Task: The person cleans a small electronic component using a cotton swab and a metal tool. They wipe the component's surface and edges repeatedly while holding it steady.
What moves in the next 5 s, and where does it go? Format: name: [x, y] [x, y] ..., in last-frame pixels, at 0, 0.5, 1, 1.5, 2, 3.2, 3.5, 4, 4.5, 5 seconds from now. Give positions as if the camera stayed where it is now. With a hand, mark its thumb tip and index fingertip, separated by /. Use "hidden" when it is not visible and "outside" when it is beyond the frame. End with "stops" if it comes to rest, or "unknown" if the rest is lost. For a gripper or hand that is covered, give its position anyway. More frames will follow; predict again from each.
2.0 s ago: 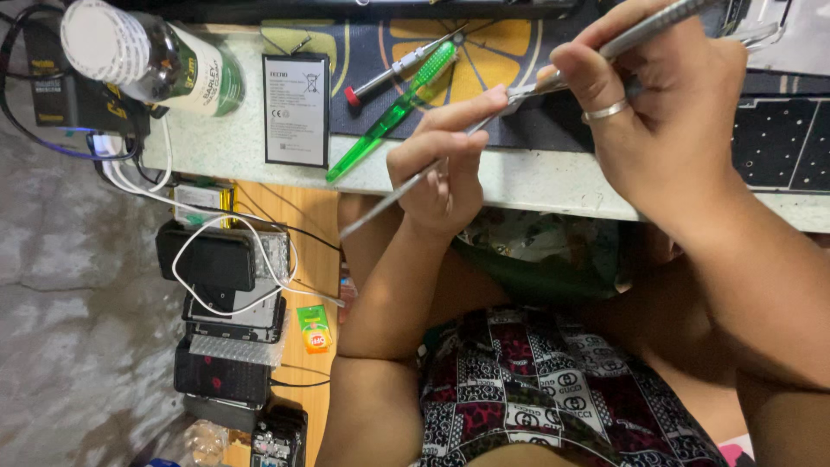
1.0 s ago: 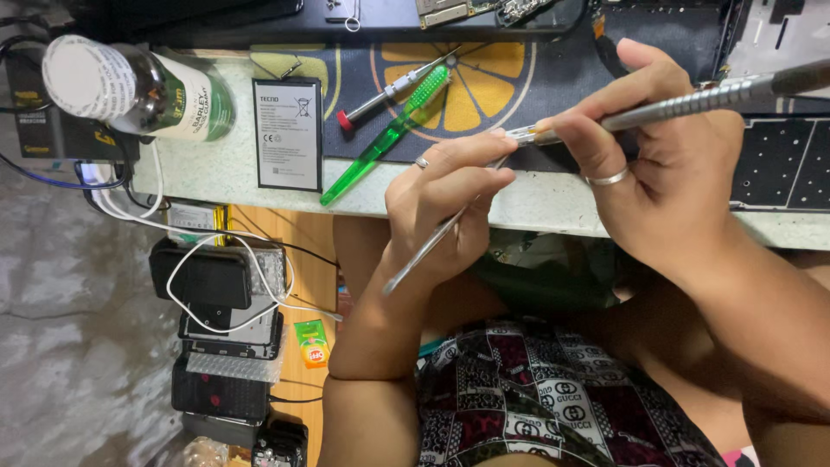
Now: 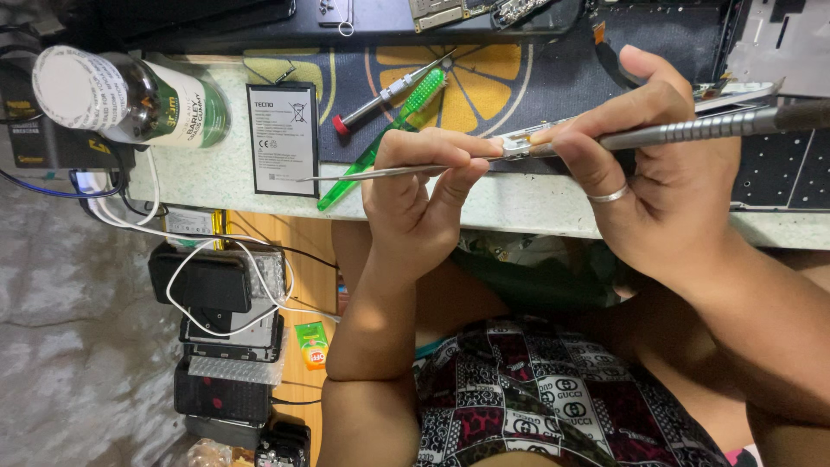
thin metal spudger: [396, 171] [422, 246] [414, 183] [421, 215] [452, 208] [421, 189] [413, 161] [390, 115] [407, 147] [401, 146]
ribbed metal precision knife: [687, 131] [685, 128] [687, 130] [655, 164] [643, 165] [657, 154] [658, 100] [593, 79] [653, 80] [734, 65]
white opened smartphone: [635, 121] [632, 117] [635, 119] [641, 115] [649, 124] [627, 128] [613, 118] [613, 101] [640, 101] [648, 110]
left hand: [480, 165]/[456, 153] [479, 188]/[463, 184] [470, 168]/[445, 163] [491, 169]/[473, 168] [508, 169]/[496, 166] [478, 162]/[464, 159] [476, 139]/[458, 137] [469, 114]/[449, 116] [474, 126]/[454, 116] [466, 132]/[438, 123]
right hand: [559, 143]/[565, 144] [560, 138]/[564, 145] [559, 142]/[566, 144] [552, 160]/[565, 153] [542, 169]/[560, 161] [551, 152]/[562, 135] [548, 118]/[559, 117] [548, 100]/[547, 98] [555, 98]/[567, 97] [614, 94]/[615, 89]

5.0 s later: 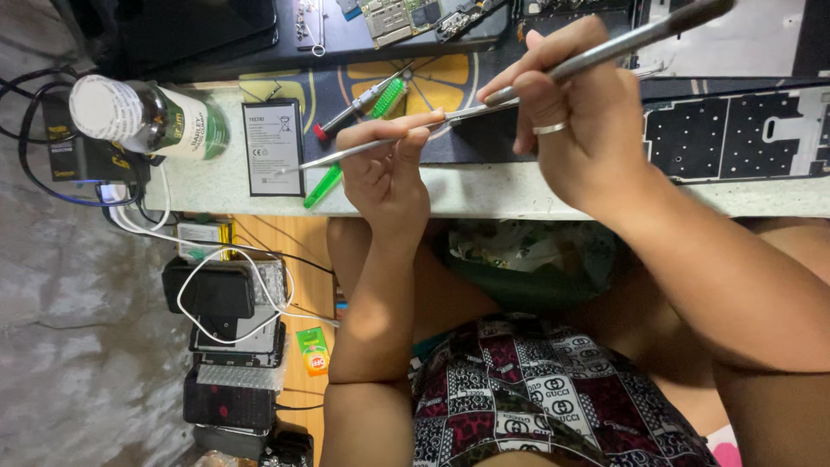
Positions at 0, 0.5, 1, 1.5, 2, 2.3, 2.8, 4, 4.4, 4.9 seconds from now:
thin metal spudger: [363, 148] [353, 140] [359, 158] [372, 185] [372, 176] [369, 169] [372, 173] [375, 187] [375, 186] [412, 221]
ribbed metal precision knife: [603, 53] [605, 65] [588, 116] [569, 162] [568, 154] [571, 155] [570, 157] [591, 154] [579, 141] [583, 125]
white opened smartphone: [558, 99] [536, 108] [540, 111] [534, 114] stops
left hand: [419, 133]/[393, 126] [411, 131]/[386, 125] [422, 143]/[399, 139] [424, 166]/[401, 161] [414, 166]/[394, 161] [416, 161]/[397, 161] [415, 165]/[397, 165] [422, 171]/[397, 165] [416, 172]/[394, 165] [447, 191]/[437, 186]
right hand: [514, 84]/[521, 82] [532, 93]/[537, 79] [514, 141]/[523, 114] [489, 155]/[502, 139] [493, 144]/[506, 140] [498, 142]/[508, 140] [495, 144]/[506, 144] [532, 150]/[538, 135] [504, 138]/[512, 134] [503, 129]/[499, 134]

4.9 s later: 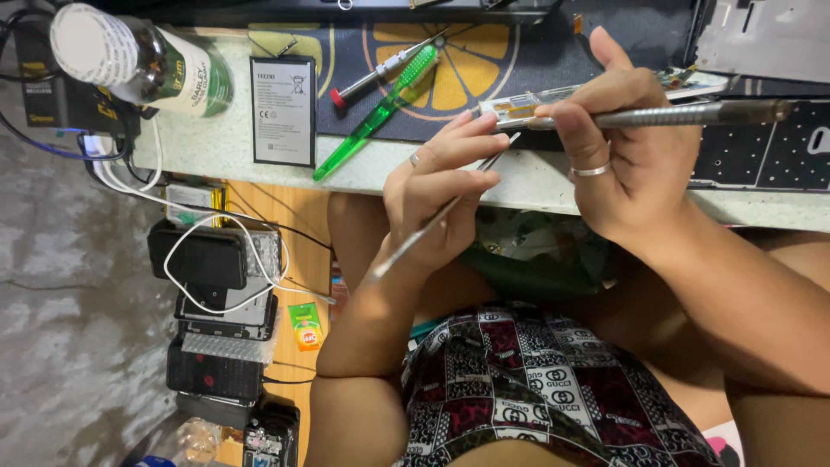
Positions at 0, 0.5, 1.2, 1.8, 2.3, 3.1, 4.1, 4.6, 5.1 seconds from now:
thin metal spudger: [447, 208] [487, 213] [529, 147] hidden hidden [606, 51] [610, 90] [632, 109] [631, 107]
ribbed metal precision knife: [661, 115] [654, 117] [622, 143] [582, 126] [563, 146] [345, 121] [384, 136] [390, 128] [391, 125]
white opened smartphone: [603, 99] [603, 96] [630, 97] [628, 92] [627, 82] [568, 75] [574, 66] [597, 66] [599, 66]
left hand: [491, 176]/[480, 170] [504, 171]/[507, 151] [513, 126]/[533, 108] [540, 148]/[526, 151] [604, 246]/[619, 212] [373, 125]/[329, 105] [429, 128]/[387, 119] [435, 124]/[394, 116] [437, 121]/[396, 118]
right hand: [564, 111]/[555, 116] [559, 108]/[557, 111] [536, 137]/[548, 114] [513, 121]/[532, 104] [530, 106]/[533, 103] [523, 76]/[523, 63] [550, 99]/[553, 71] [561, 108]/[562, 83] [566, 109]/[568, 84]

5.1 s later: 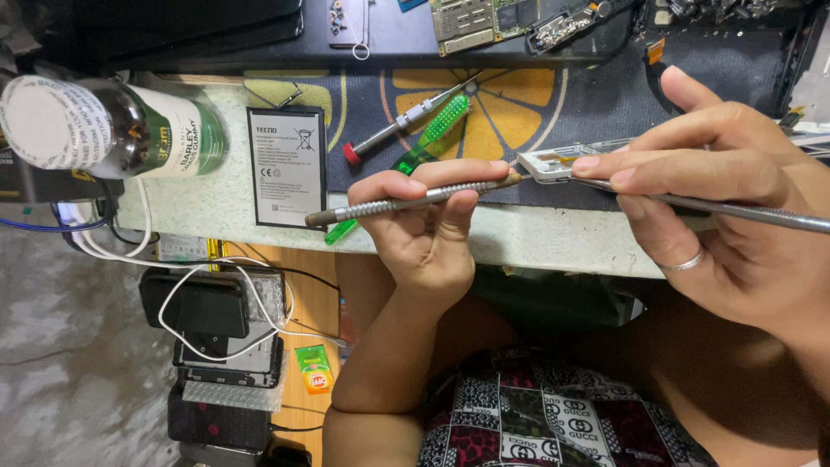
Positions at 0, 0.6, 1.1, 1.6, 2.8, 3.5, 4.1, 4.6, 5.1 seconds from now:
thin metal spudger: [713, 206] [699, 196] [686, 191] [685, 191] [703, 194] [744, 234] [742, 239] [756, 240] [710, 252]
ribbed metal precision knife: [415, 200] [410, 176] [376, 213] [396, 211] [412, 210] [417, 232] [413, 227] [416, 228] [401, 215]
white opened smartphone: [672, 154] [661, 152] [642, 153] [642, 151] [668, 151] [692, 158] [701, 164] [700, 164] [673, 166]
left hand: [467, 195]/[421, 192] [461, 175]/[416, 173] [425, 202]/[373, 184] [445, 207]/[393, 185] [504, 192]/[443, 184] [501, 203]/[438, 206] [501, 205]/[438, 204] [498, 207]/[436, 200] [489, 205]/[427, 191]
right hand: [624, 193]/[633, 174] [622, 185]/[631, 168] [624, 186]/[630, 169] [621, 187]/[630, 169] [620, 187]/[633, 171] [599, 212]/[615, 190] [608, 210]/[619, 192] [607, 207]/[619, 195] [597, 213]/[611, 211]

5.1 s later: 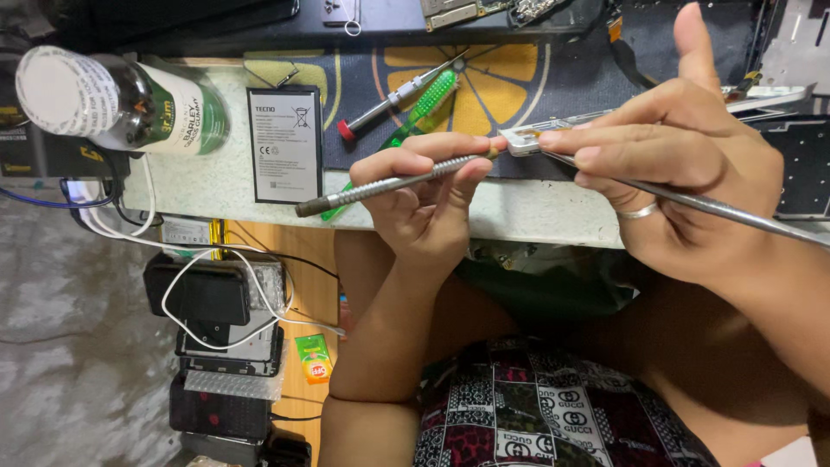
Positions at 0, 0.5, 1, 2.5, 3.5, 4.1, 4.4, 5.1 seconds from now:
thin metal spudger: [687, 200] [705, 194] [698, 182] [684, 205] [690, 223] [686, 186] [694, 183] [697, 166]
ribbed metal precision knife: [396, 182] [406, 195] [400, 173] [394, 190] [392, 177] [394, 176] [402, 201] [394, 182]
white opened smartphone: [651, 119] [658, 113] [669, 122] [651, 129] [647, 131] [638, 135] [637, 127] [648, 134]
left hand: [480, 171]/[421, 157] [484, 173]/[425, 165] [476, 166]/[417, 153] [478, 173]/[422, 164] [477, 164]/[421, 160] [478, 169]/[427, 166] [482, 175]/[429, 169] [482, 163]/[437, 161]
right hand: [582, 170]/[594, 167] [582, 168]/[592, 155] [589, 172]/[597, 159] [579, 180]/[587, 168] [579, 182]/[585, 183] [587, 176]/[597, 160] [586, 166]/[596, 153] [581, 154]/[595, 151]

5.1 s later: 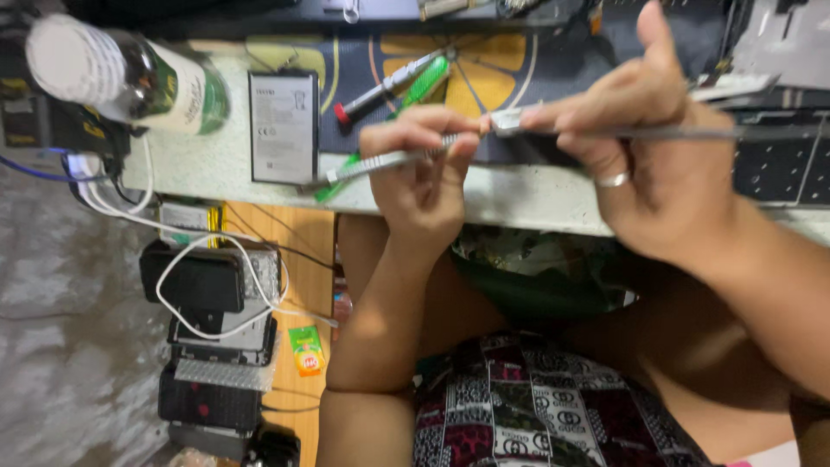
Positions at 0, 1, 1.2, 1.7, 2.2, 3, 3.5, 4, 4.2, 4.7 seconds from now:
thin metal spudger: [674, 132] [563, 67] hidden hidden hidden [680, 159] [582, 253] [582, 249] [578, 254] [576, 254]
ribbed metal precision knife: [389, 160] [388, 83] [392, 75] [413, 76] [391, 86] [413, 102] [425, 182] [433, 192] [439, 193] [441, 191]
white opened smartphone: [629, 106] [597, 92] [594, 90] [590, 94] [582, 90] [609, 117] [641, 107] stops
left hand: [474, 142]/[430, 139] [469, 86]/[434, 81] [469, 82]/[433, 76] [476, 84]/[435, 66] [483, 83]/[445, 66] [495, 111]/[456, 97] [510, 147]/[472, 144] [520, 153]/[488, 160] [521, 154]/[489, 148] [523, 154]/[490, 143]
right hand: [566, 126]/[579, 122] [584, 88]/[567, 97] [584, 84]/[564, 95] [604, 76]/[579, 86] [626, 72]/[605, 83] [589, 142]/[599, 133] [553, 226]/[562, 202] [556, 235]/[571, 210] [555, 237]/[566, 216] [556, 236]/[564, 218]

